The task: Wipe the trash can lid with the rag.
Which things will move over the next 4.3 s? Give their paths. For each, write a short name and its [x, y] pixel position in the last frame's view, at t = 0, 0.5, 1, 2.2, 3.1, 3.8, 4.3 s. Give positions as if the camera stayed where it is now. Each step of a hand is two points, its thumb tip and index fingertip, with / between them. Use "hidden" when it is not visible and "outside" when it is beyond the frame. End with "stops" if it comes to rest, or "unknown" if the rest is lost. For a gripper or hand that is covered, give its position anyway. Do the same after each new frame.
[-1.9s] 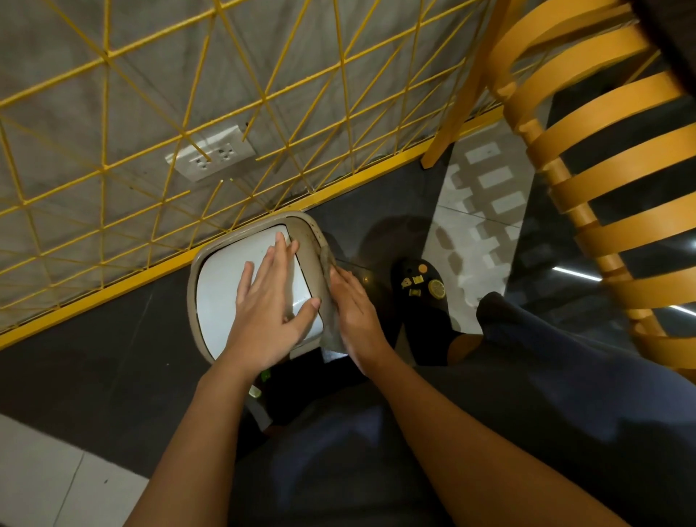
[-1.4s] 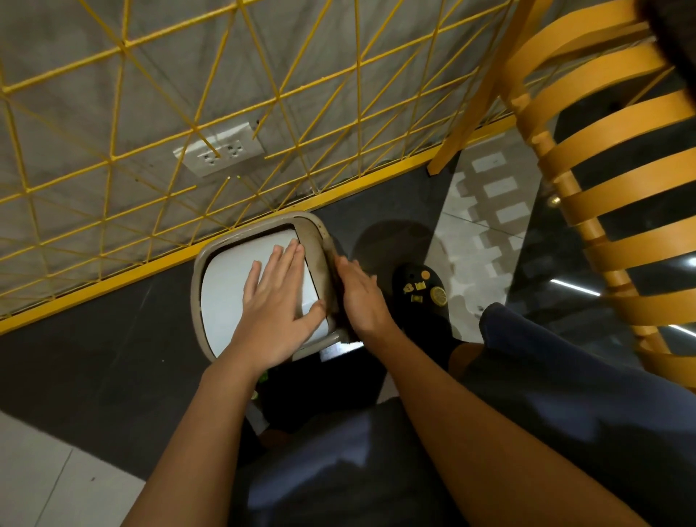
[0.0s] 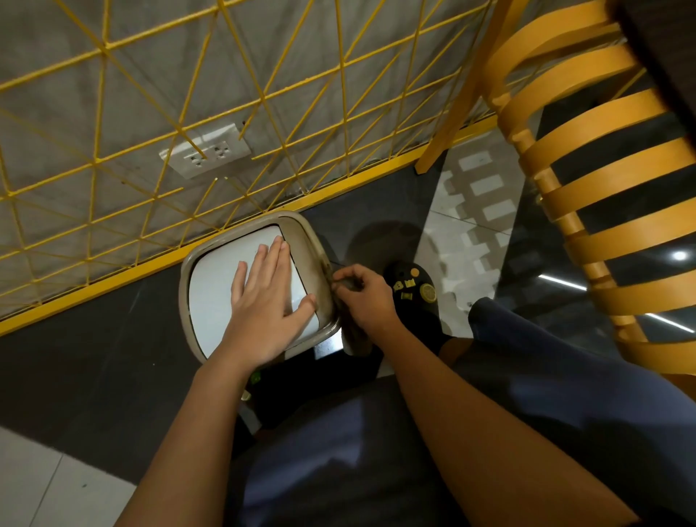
beige trash can with white lid: [258, 290] [260, 291] [259, 291] [251, 279] [247, 282] [244, 283] [252, 284]
gray-brown rag: [350, 315] [334, 363] [354, 314] [352, 314] [313, 262] [294, 254] [360, 287]
left hand: [312, 290]/[284, 233] [312, 291]/[285, 234] [311, 292]/[286, 234] [313, 314]/[250, 242] [321, 326]/[244, 242] [320, 329]/[244, 242] [300, 299]/[277, 246]
right hand: [333, 286]/[330, 279] [337, 324]/[341, 324] [333, 286]/[339, 271] [357, 284]/[356, 287] [312, 248]/[309, 233] [284, 242]/[278, 227] [366, 262]/[371, 247]

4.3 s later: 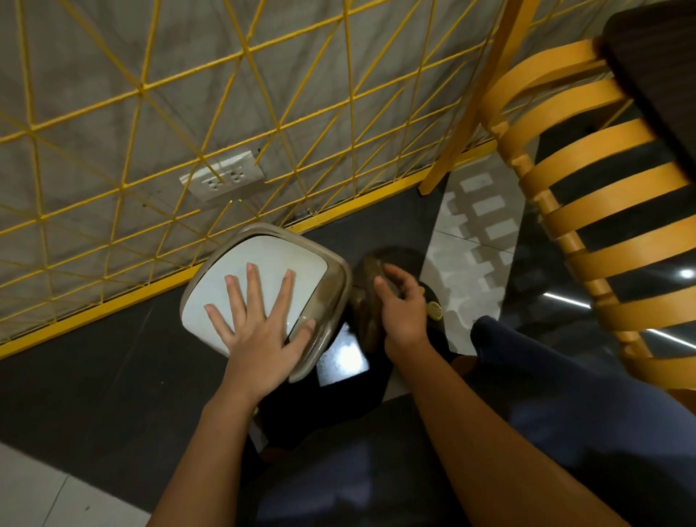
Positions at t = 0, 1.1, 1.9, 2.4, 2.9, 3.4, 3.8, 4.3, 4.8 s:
gray-brown rag: [369, 304] [335, 350] [339, 331] [333, 341] [358, 281] [328, 369] [343, 359] [343, 313] [348, 281]
left hand: [312, 315]/[290, 264] [307, 314]/[293, 268] [306, 309]/[291, 265] [306, 310]/[291, 264] [306, 312]/[294, 263] [279, 330]/[214, 262] [287, 322]/[195, 295] stops
right hand: [374, 280]/[379, 266] [329, 314]/[331, 309] [332, 295]/[335, 294] [331, 311]/[332, 309] [334, 258]/[336, 244] [333, 333]/[337, 325] [330, 335]/[343, 326] [328, 296]/[338, 294] [337, 252]/[344, 248]

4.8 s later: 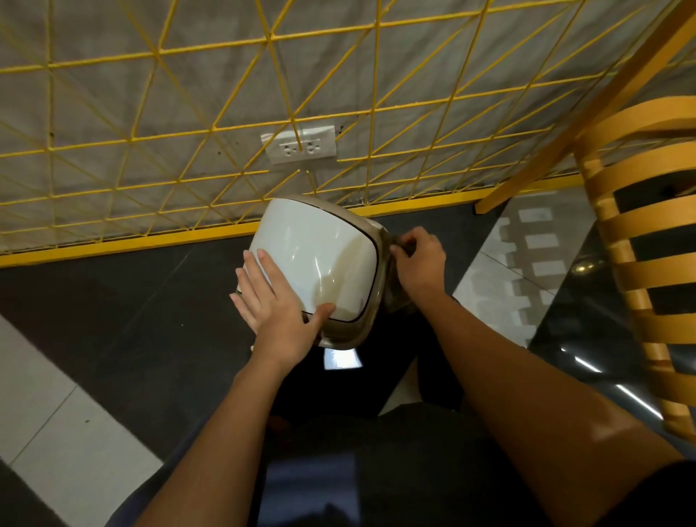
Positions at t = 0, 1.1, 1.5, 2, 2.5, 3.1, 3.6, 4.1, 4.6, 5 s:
beige trash can with white lid: [320, 268] [305, 273] [305, 273] [316, 271] [318, 272] [316, 272] [312, 271] [320, 273] stops
gray-brown rag: [396, 277] [369, 280] [317, 289] [283, 249] [273, 256] [306, 247] [308, 269] [364, 268] [299, 240] [354, 272]
left hand: [333, 298]/[258, 247] [379, 292]/[344, 249] [327, 268]/[304, 237] [283, 261]/[290, 236] [273, 252]/[271, 228] [307, 262]/[313, 240] [324, 267]/[292, 225] [265, 253]/[254, 226] stops
right hand: [394, 245]/[401, 244] [381, 259]/[380, 251] [328, 272]/[323, 272] [293, 320]/[307, 228] [295, 322]/[307, 229] [292, 323]/[330, 220] [292, 318]/[319, 230] [355, 263]/[379, 233] [287, 259]/[293, 223] [345, 272]/[368, 255]

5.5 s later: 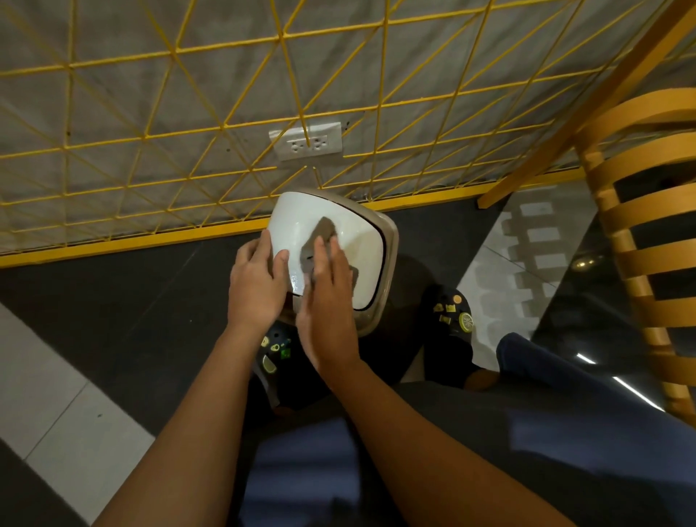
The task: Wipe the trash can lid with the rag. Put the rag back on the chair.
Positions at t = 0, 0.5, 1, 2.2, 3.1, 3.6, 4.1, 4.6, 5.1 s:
beige trash can with white lid: [329, 263] [331, 261] [330, 265] [329, 257] [340, 254] [344, 253] [341, 236] stops
gray-brown rag: [323, 252] [333, 252] [321, 201] [401, 257] [386, 214] [404, 293] [443, 280] outside outside
left hand: [279, 247]/[263, 222] [279, 247]/[265, 220] [278, 247]/[266, 219] [264, 259]/[276, 249] [277, 264]/[299, 249] [277, 266]/[291, 246] [358, 257]/[366, 244] outside outside
right hand: [304, 283]/[318, 237] [304, 279]/[326, 233] [325, 224]/[319, 184] [406, 258]/[394, 230] [389, 229]/[388, 197] [400, 311]/[407, 284] [472, 272]/[448, 256] outside outside

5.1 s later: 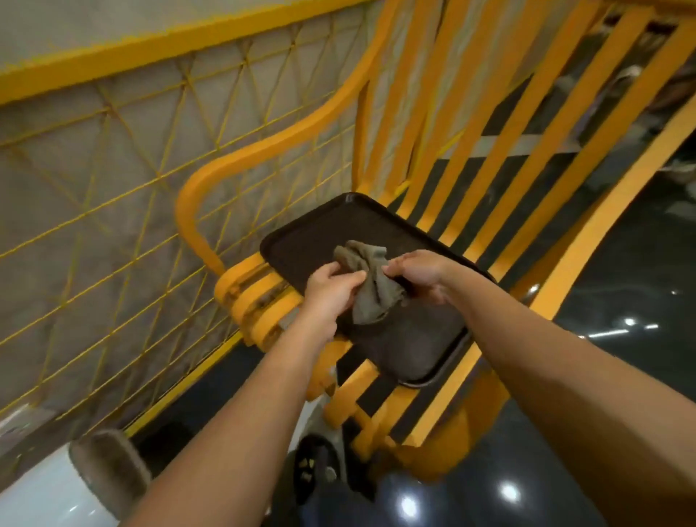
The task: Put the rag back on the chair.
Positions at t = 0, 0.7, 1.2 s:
gray-brown rag: [370, 281] [386, 309] [386, 309]
left hand: [363, 271]/[354, 262] [357, 288]/[357, 278] [229, 301]/[228, 273]
right hand: [381, 268]/[373, 274] [419, 272]/[419, 283] [313, 254]/[329, 236]

